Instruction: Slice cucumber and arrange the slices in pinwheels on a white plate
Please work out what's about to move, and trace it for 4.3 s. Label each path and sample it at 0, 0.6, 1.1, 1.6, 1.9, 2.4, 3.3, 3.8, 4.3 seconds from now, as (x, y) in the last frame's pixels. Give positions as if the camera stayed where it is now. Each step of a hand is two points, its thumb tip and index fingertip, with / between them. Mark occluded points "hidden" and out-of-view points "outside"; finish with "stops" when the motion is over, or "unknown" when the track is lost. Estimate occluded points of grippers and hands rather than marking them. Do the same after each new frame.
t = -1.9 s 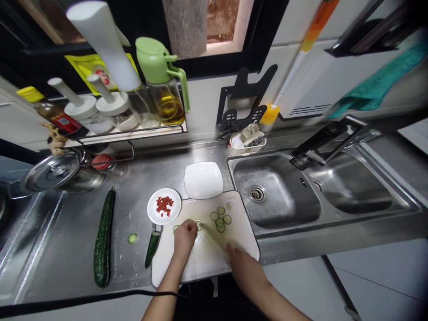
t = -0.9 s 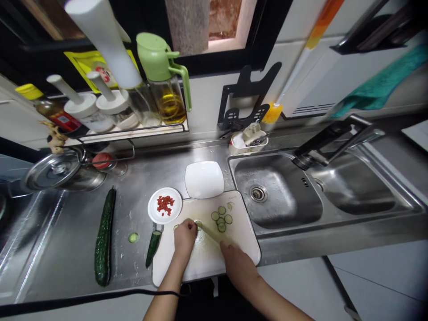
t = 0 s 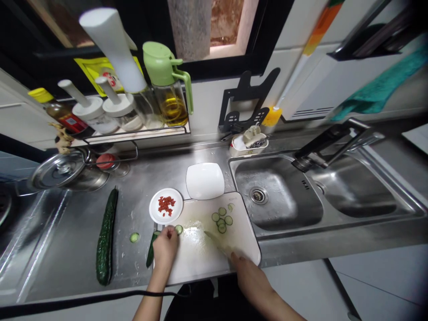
round cucumber slice: (215, 217) (215, 217) (216, 218) (213, 219) (203, 226) (204, 230) (204, 230) (203, 230) (185, 230)
left hand: (173, 231)/(175, 231) (191, 221)/(191, 214) (214, 220)/(215, 214) (211, 221)/(211, 219) (202, 225)/(204, 225) (199, 229)/(201, 232) (197, 229)/(200, 232) (198, 229)/(201, 231) (181, 231)/(182, 231)
right hand: (245, 267)/(232, 256) (246, 267)/(232, 257) (244, 266)/(233, 258) (246, 267)/(233, 260) (250, 271)/(236, 263) (249, 274)/(236, 265) (237, 266)/(227, 253) (240, 271)/(230, 258) (247, 277)/(236, 266)

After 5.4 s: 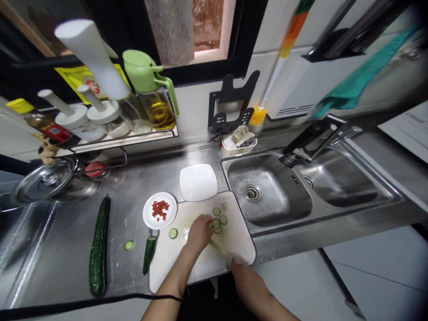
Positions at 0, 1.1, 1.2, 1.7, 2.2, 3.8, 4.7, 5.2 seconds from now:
kitchen knife with black handle: (221, 250) (218, 247) (218, 244) (213, 240) hidden (219, 247) (221, 249) (221, 251)
round cucumber slice: (217, 229) (199, 228) (199, 228) (199, 228) (199, 228) (174, 232) stops
left hand: (211, 228)/(213, 224) (193, 228)/(196, 230) (193, 228)/(196, 229) (192, 228)/(195, 230) (192, 227)/(195, 230) (172, 232)/(173, 231) (211, 227)/(214, 223) (212, 227)/(216, 224)
right hand: (242, 270)/(232, 263) (246, 272)/(231, 257) (244, 270)/(228, 254) (233, 261)/(221, 246) unknown

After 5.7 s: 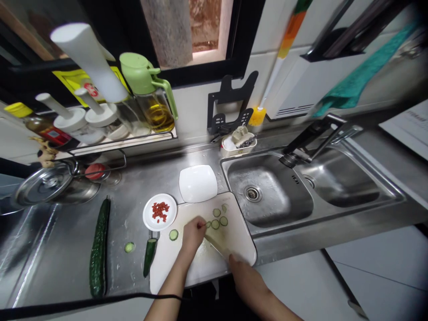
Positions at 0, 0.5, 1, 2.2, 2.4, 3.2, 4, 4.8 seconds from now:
round cucumber slice: (208, 225) (198, 230) (198, 231) (198, 231) (191, 231) hidden (173, 235) (173, 235)
left hand: (203, 227)/(205, 227) (193, 230)/(195, 234) (192, 229)/(195, 232) (193, 229)/(196, 232) (185, 232)/(188, 234) (177, 230)/(177, 229) (212, 227)/(214, 224) (213, 226)/(216, 225)
right hand: (241, 270)/(230, 258) (245, 271)/(230, 255) (232, 263)/(221, 251) (237, 268)/(226, 256) (239, 269)/(228, 256) (236, 268)/(227, 258) (238, 266)/(228, 258) (239, 269)/(228, 258)

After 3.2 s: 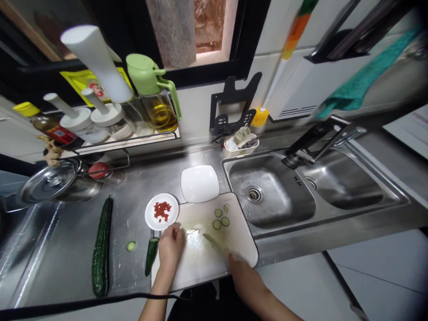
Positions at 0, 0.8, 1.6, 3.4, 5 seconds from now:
round cucumber slice: (217, 225) (218, 225) (219, 225) (202, 229) (175, 234)
left hand: (179, 230)/(179, 229) (213, 227)/(216, 224) (214, 227)/(217, 225) (195, 228)/(199, 230) (197, 223)/(198, 219)

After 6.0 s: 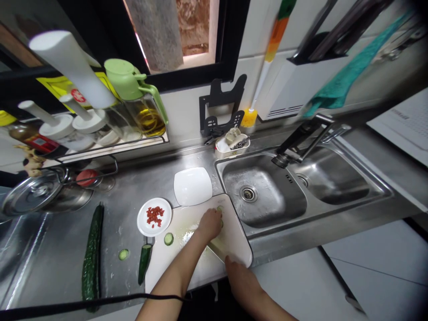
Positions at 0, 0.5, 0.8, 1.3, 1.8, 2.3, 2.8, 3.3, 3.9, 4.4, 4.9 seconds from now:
kitchen knife with black handle: (217, 252) (216, 252) (216, 252) (216, 252) (217, 252) (215, 249) (217, 246) (211, 246) (210, 244) (214, 250) (214, 250)
round cucumber slice: (220, 224) (220, 224) (221, 224) (220, 224) (219, 226) (199, 228) (196, 235) (196, 235) (196, 235) (194, 235) (168, 238)
left hand: (218, 222)/(221, 217) (218, 222)/(220, 219) (218, 224)/(219, 219) (218, 223)/(220, 220) (217, 227)/(220, 222) (198, 227)/(200, 227) (192, 234)/(193, 238) (190, 235)/(193, 238) (190, 234)/(193, 237) (188, 235)/(191, 238) (162, 241)/(164, 242)
right hand: (236, 271)/(227, 260) (237, 269)/(227, 259) (237, 269)/(227, 258) (235, 269)/(227, 259) (237, 269)/(227, 259) (239, 269)/(227, 260) (241, 270)/(227, 255) (232, 268)/(218, 254) (228, 265)/(217, 254) (237, 271)/(224, 257) (239, 272)/(224, 257)

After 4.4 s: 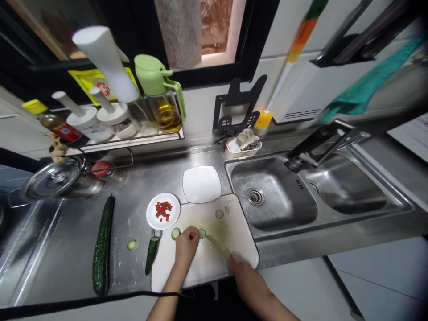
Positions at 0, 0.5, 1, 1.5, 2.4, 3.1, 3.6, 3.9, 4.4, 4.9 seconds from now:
kitchen knife with black handle: (221, 249) (221, 249) (225, 247) (239, 222) (237, 213) stops
square white plate: (201, 185) (201, 185) (201, 185) (201, 185) (202, 185) (203, 186) (206, 217) (206, 222) stops
round cucumber slice: (201, 233) (176, 233) stops
left hand: (196, 232)/(198, 235) (170, 235)/(171, 237) (171, 239)/(169, 234) (173, 242)/(170, 234) (195, 204)/(190, 204) (195, 201)/(192, 206) (193, 235)/(188, 244) (193, 241)/(188, 250) (187, 241)/(183, 249) (172, 237)/(172, 235)
right hand: (244, 272)/(230, 257) (246, 273)/(231, 257) (242, 271)/(232, 258) (244, 241)/(238, 224) (227, 192)/(227, 190) (222, 185)/(221, 183) (227, 220)/(226, 215) (227, 226)/(226, 218) stops

